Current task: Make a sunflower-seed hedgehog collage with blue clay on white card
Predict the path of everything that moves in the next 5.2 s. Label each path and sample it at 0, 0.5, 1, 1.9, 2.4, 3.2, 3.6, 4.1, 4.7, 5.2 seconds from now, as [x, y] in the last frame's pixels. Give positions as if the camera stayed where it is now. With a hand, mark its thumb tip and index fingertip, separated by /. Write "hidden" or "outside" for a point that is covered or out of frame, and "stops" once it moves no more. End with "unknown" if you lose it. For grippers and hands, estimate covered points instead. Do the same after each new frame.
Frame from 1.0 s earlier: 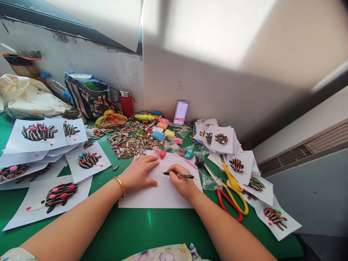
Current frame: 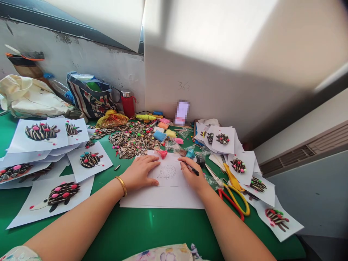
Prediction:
black pen: [190, 167] [186, 172] [188, 172] [183, 178] [183, 178] [183, 178] [183, 178] [183, 178] hidden hidden
small clear bag of white clay: hidden hidden hidden [174, 148] [174, 148] [174, 148] [170, 144] [167, 144] [163, 166] [162, 169]
left hand: [158, 184]/[161, 164] [158, 184]/[161, 163] [158, 184]/[161, 163] [159, 184]/[161, 165] [156, 186]/[161, 164] [156, 186]/[161, 165] [156, 185]/[161, 164] [158, 167]/[160, 159] [161, 164]/[163, 160] [163, 171]/[161, 167]
right hand: [183, 164]/[179, 161] [179, 168]/[177, 165] [183, 167]/[178, 162] [189, 169]/[179, 162] [180, 168]/[176, 164] [182, 149]/[182, 150] [175, 146]/[174, 143] [172, 148]/[170, 145] [170, 170]/[166, 168] [169, 171]/[164, 169]

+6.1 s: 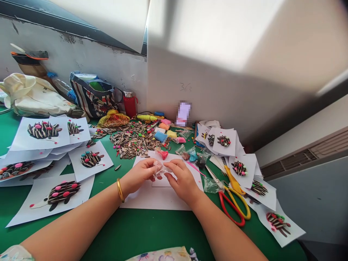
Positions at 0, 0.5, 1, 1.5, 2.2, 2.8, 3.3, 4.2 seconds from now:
left hand: [163, 167]/[160, 170] [164, 172]/[159, 174] [164, 172]/[159, 171] [164, 177]/[157, 173] [165, 170]/[159, 172] [164, 170]/[158, 172] [165, 172]/[160, 172] [163, 167]/[162, 170]
right hand: [167, 173]/[162, 164] [166, 175]/[161, 170] [173, 170]/[166, 166] [171, 173]/[164, 168] [170, 172]/[168, 173] [167, 174]/[164, 168] [165, 175]/[166, 176] [168, 168]/[168, 170]

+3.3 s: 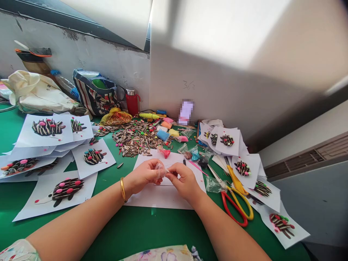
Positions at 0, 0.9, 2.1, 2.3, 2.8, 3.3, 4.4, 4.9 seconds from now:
small clear bag of white clay: [162, 171] [164, 170] [162, 170] [161, 165] [162, 165] [164, 163] [163, 170] [165, 171]
left hand: [167, 171]/[163, 171] [165, 166]/[164, 169] [166, 167]/[162, 167] [164, 163]/[159, 166] [161, 160]/[161, 157] [165, 164]/[164, 165] [167, 168]/[165, 174] [167, 172]/[168, 173]
right hand: [167, 173]/[168, 175] [171, 167]/[170, 168] [169, 173]/[169, 169] [169, 171]/[170, 165] [172, 168]/[172, 165] [175, 165]/[174, 163] [168, 172]/[168, 173] [168, 172]/[170, 171]

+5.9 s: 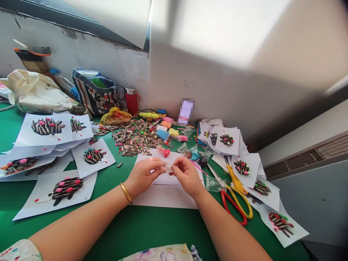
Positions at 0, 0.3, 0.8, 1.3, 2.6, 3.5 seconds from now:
small clear bag of white clay: [167, 168] [166, 170] [170, 165] [178, 159] hidden hidden
small piece of white clay: hidden hidden [163, 165] [156, 161] [160, 160] [157, 159]
left hand: [165, 170]/[167, 168] [165, 170]/[166, 171] [165, 167]/[167, 163] [162, 163]/[157, 163] [162, 160]/[164, 160] [160, 159]/[161, 162]
right hand: [171, 167]/[174, 168] [169, 170]/[171, 171] [174, 163]/[177, 164] [182, 157]/[183, 158] [176, 166]/[170, 159] [176, 166]/[170, 161]

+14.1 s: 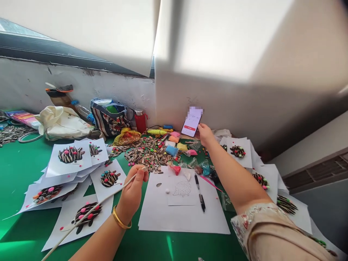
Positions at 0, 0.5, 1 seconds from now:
smartphone: [192, 122] [166, 149] [166, 155]
white charging cable: [90, 212] outside hidden
left hand: [142, 169]/[147, 175] [145, 178]/[155, 187] unknown
right hand: [196, 125]/[194, 125] [175, 154]/[172, 152] [176, 161]/[173, 157]

